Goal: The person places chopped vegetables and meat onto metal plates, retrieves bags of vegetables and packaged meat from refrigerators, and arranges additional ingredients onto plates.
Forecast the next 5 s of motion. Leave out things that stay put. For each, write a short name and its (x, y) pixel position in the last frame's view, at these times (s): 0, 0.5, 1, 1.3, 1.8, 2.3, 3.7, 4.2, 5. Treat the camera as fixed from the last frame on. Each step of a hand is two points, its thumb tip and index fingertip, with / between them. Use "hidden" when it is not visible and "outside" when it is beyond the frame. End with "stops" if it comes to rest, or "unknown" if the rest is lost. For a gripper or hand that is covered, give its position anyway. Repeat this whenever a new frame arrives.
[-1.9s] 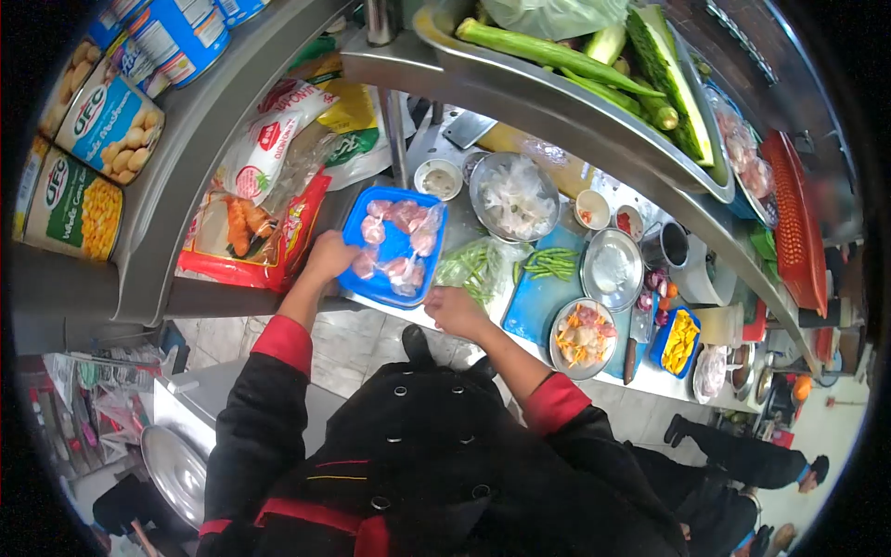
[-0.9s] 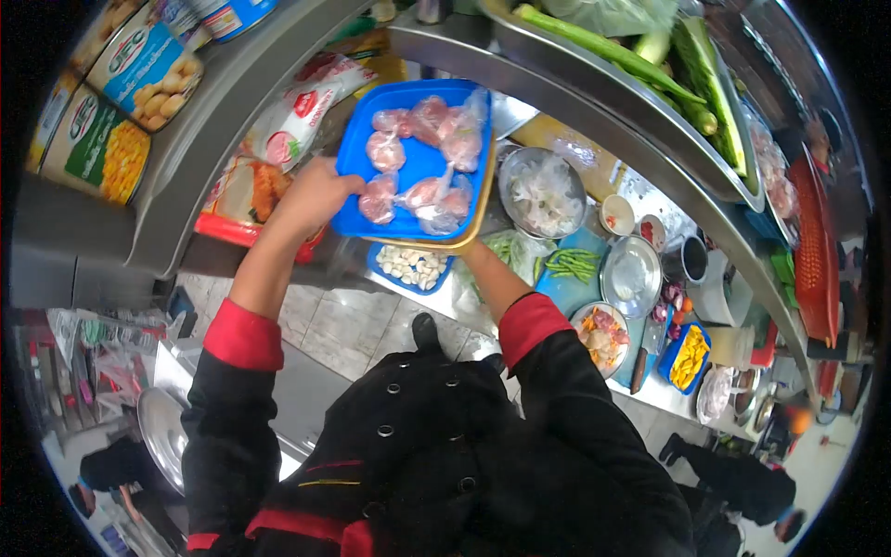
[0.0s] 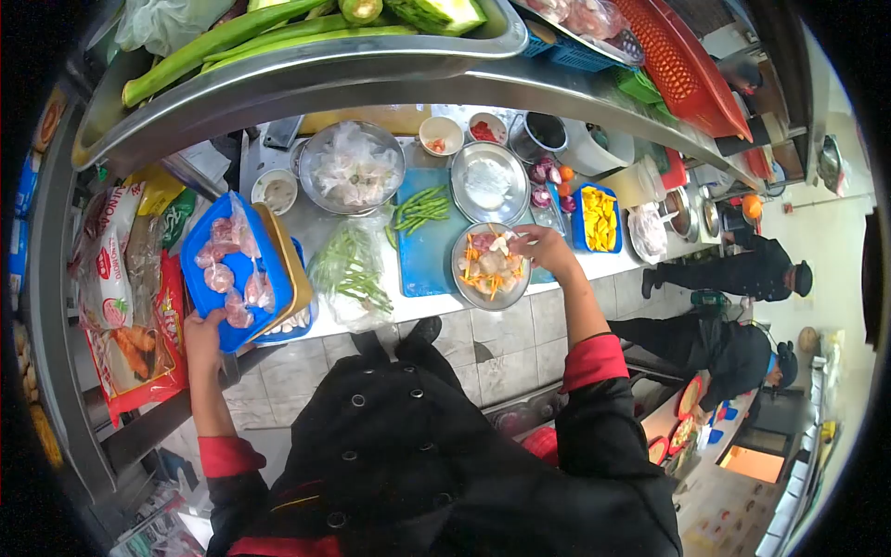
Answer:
blue tray of bagged meat: (234, 269) (224, 275) (206, 270) (213, 286) (255, 287) stops
yellow plastic tray: (285, 265) (276, 271) (267, 253) (268, 265) hidden hidden hidden hidden hidden
metal tray of green vegetables: (299, 42) (299, 42) (299, 42) (299, 42) (299, 42) outside hidden hidden outside
left hand: (222, 307)/(224, 301) (211, 314)/(213, 306) (199, 311)/(201, 301) (199, 325)/(203, 323) (229, 306)/(214, 293) (112, 98)/(168, 81) unknown
right hand: (519, 247)/(517, 231) (517, 237)/(512, 232) (282, 311)/(280, 302) (281, 283)/(274, 279) (507, 248)/(505, 235) (553, 171)/(539, 136) (164, 14)/outside (158, 114)/(151, 57) (147, 98)/(177, 40)

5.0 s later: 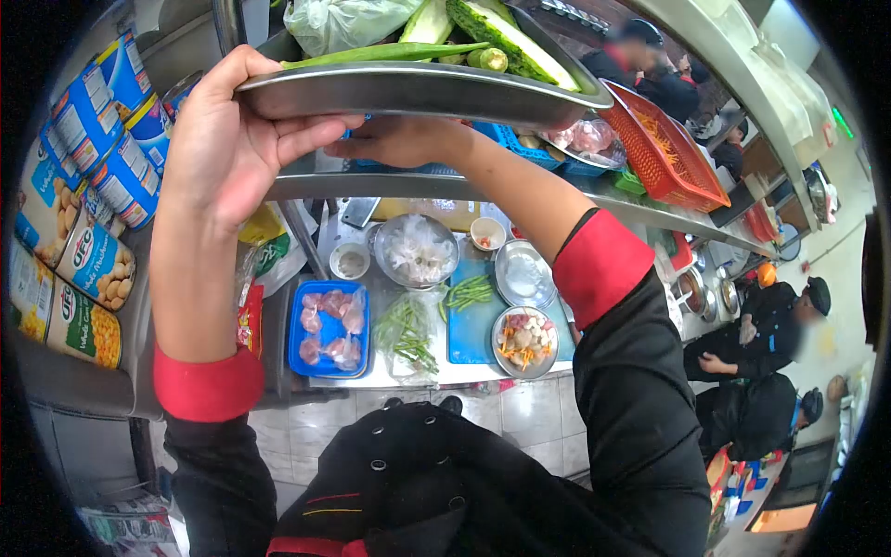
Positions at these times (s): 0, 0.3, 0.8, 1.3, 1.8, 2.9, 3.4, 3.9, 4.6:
metal plate of chopped vegetables and meat: (525, 341) (525, 341) (525, 341) (525, 341) (530, 344) (723, 274) (714, 254) (710, 246) (705, 251)
metal tray of green vegetables: (425, 58) (431, 66) (425, 120) (433, 98) stops
left hand: (269, 55)/(328, 75) (282, 62)/(333, 80) (333, 143)/(358, 148) (293, 161)/(327, 153) (429, 313)/(425, 296) (567, 308)/(558, 302) (538, 317)/(529, 318) (557, 363)/(545, 352) (550, 358)/(537, 351)
right hand: (329, 152)/(337, 121) (386, 112)/(392, 88) (527, 308)/(533, 315) (561, 340)/(568, 327) (542, 374)/(547, 364) (719, 294)/(721, 293) (710, 264)/(711, 266) (697, 242)/(699, 246) (700, 252)/(699, 258)

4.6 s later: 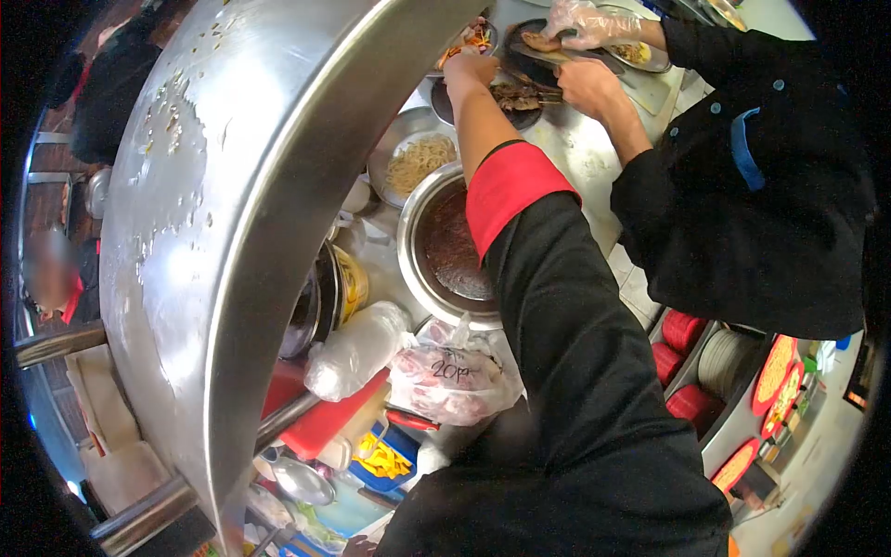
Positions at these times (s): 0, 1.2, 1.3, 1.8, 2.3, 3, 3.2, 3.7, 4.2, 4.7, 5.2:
round metal plate: (302, 480) (302, 480) (302, 480) (302, 480) (302, 480) (300, 493) (311, 511) (337, 525) stops
left hand: (364, 540)/(359, 529) (370, 532)/(366, 526) (370, 534)/(366, 527) (380, 541)/(384, 534) (359, 533)/(364, 531) (284, 505)/(283, 502) (299, 527)/(299, 522) (344, 548)/(332, 544) (482, 467)/(478, 458) (475, 456)/(466, 453) (473, 458)/(466, 455)
right hand: (464, 52)/(480, 59) (469, 58)/(483, 63) (458, 63)/(465, 65) (455, 64)/(462, 61) (472, 415)/(467, 375) (393, 549)/(387, 539) (427, 536)/(421, 526) (507, 441)/(506, 438) (495, 350)/(495, 343) (509, 313)/(504, 314) (576, 343)/(575, 348)

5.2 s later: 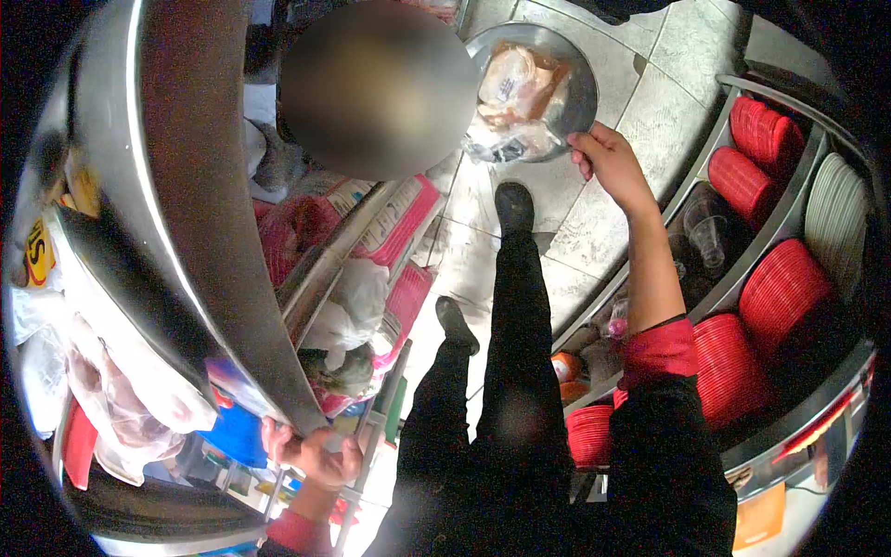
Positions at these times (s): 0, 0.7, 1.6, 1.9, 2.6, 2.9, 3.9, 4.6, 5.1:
metal plate with packaged meat: (523, 92) (370, 69) hidden hidden hidden hidden hidden hidden hidden
portion of raw pork slices: hidden hidden hidden hidden outside (300, 550) (280, 506) (225, 470) (223, 458)
left hand: (346, 431)/(326, 431) (347, 435)/(324, 432) (352, 448)/(323, 441) (351, 448)/(323, 440) (324, 517)/(356, 500) (281, 535)/(289, 526) (272, 503)/(277, 499) (227, 486)/(225, 467) (241, 472)/(244, 466)
right hand: (571, 131)/(572, 143) (398, 76)/(427, 69) (336, 120)/(339, 108) (322, 116)/(325, 109) outside outside/(275, 555) (284, 517)/(266, 498) (209, 460)/(213, 451) (207, 448)/(212, 443)

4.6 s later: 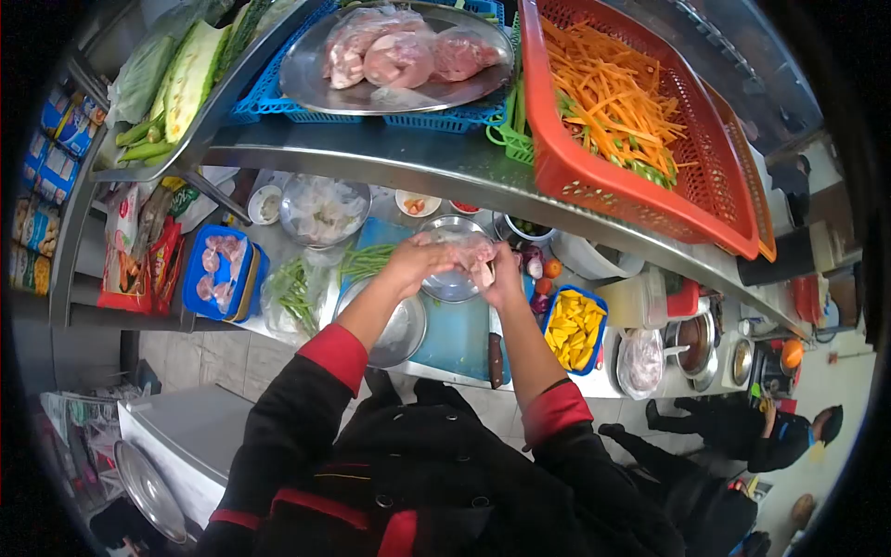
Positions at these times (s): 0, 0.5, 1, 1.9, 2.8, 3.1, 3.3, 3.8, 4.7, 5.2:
portion of raw pork slices: (471, 255) (474, 247) (456, 235) (454, 252) (466, 250) (471, 256) (481, 251) (374, 308) (280, 371) hidden
left hand: (449, 243)/(446, 233) (438, 261)/(432, 261) (444, 251)/(436, 250) (436, 234)/(426, 227) (446, 237)/(442, 225) (451, 238)/(453, 229) (423, 244)/(426, 240) (388, 315)/(374, 296) (199, 426)/(185, 423) (148, 436)/(142, 438)
right hand: (491, 242)/(473, 231) (487, 233)/(471, 228) (472, 220)/(464, 212) (469, 238)/(462, 229) (472, 246)/(464, 224) (475, 247)/(463, 228) (479, 238)/(467, 224) (390, 311)/(378, 279) (263, 408)/(246, 402) (184, 388)/(180, 386)

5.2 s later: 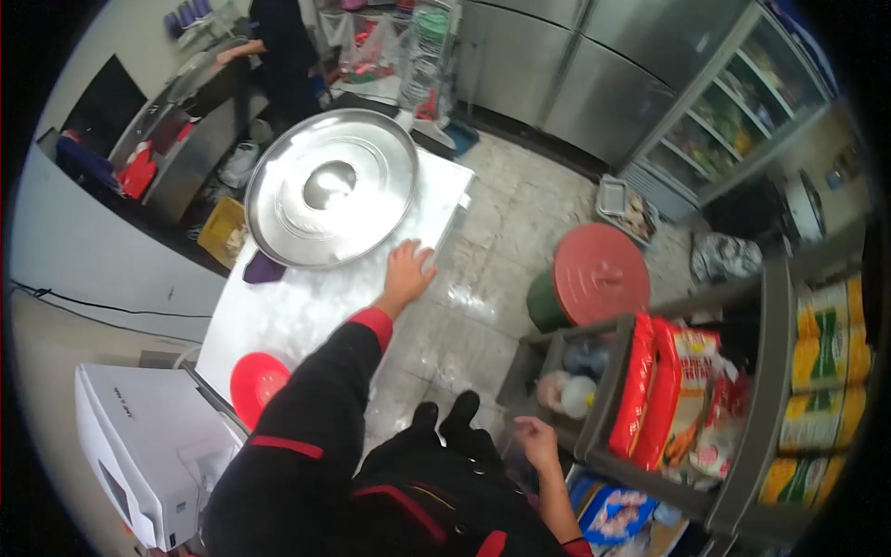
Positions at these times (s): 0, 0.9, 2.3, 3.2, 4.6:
stainless steel freezer door: (536, 8) (536, 8) outside outside outside
left hand: (435, 267)/(431, 247) (416, 272)/(414, 258) (431, 2)/(426, 12) outside outside
right hand: (517, 431)/(518, 415) (550, 44)/(549, 42) outside outside outside

